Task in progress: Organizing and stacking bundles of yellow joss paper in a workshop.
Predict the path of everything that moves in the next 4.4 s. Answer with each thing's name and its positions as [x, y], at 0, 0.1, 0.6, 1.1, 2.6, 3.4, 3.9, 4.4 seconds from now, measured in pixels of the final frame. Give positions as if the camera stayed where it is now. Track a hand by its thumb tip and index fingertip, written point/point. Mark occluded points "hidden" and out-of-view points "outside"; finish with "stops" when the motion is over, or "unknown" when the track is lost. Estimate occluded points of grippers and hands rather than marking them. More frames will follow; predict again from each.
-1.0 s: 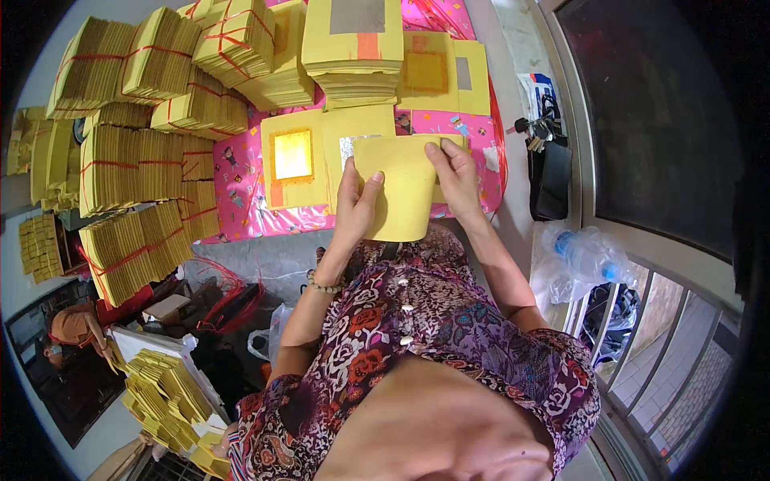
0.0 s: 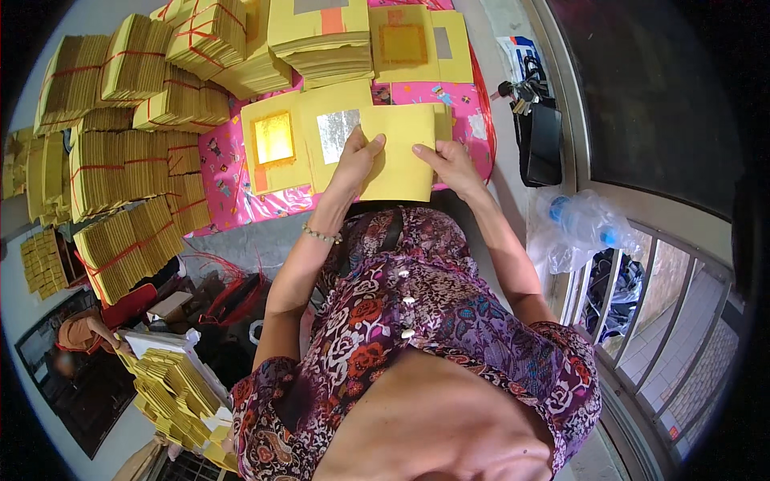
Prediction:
folded sheaf of yellow joss paper: [397, 153] [394, 149] [397, 148] [419, 140] [426, 135] stops
left hand: [383, 133]/[385, 122] [382, 133]/[383, 121] [383, 134]/[379, 127] [407, 130]/[394, 128] [338, 196]/[332, 178] [343, 192]/[338, 178] stops
right hand: [415, 149]/[410, 155] [415, 154]/[410, 161] [420, 171]/[414, 175] [436, 168]/[451, 167] [386, 182]/[379, 151] [377, 174]/[381, 170] stops

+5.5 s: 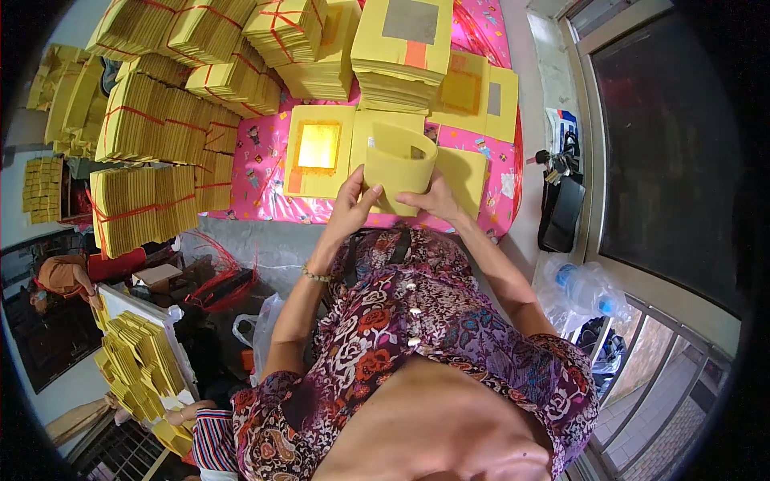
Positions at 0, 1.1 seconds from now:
left hand: [379, 187]/[382, 168] [384, 183]/[370, 148]
right hand: [398, 200]/[404, 151] [395, 201]/[401, 169]

